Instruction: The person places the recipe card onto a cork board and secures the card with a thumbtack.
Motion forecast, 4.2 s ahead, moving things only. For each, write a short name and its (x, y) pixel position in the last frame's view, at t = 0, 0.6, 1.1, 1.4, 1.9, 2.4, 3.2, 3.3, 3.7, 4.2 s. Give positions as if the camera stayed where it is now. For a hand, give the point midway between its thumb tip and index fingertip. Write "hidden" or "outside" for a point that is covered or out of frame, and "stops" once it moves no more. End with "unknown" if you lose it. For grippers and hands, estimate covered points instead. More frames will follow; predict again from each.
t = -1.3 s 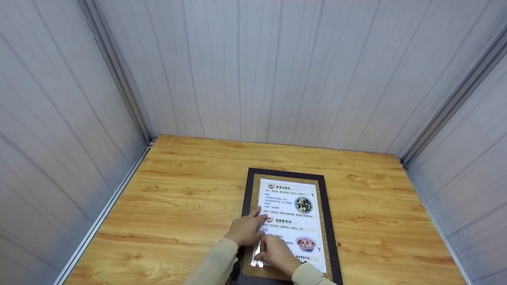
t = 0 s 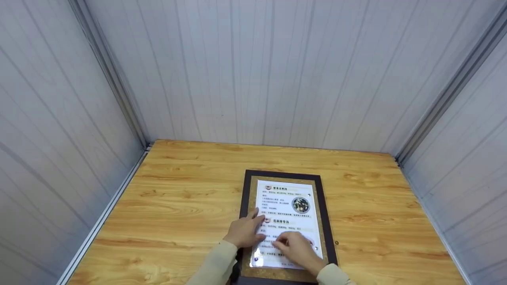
small metal thumbtack: (337, 242) (337, 242) (337, 242) (336, 243) (336, 241) (335, 237) (322, 218) (319, 217) (309, 209) (296, 199)
right hand: (270, 244) (311, 228) (335, 239) (332, 243) (332, 241) (335, 236) (321, 219) (318, 217) (306, 210) (293, 202)

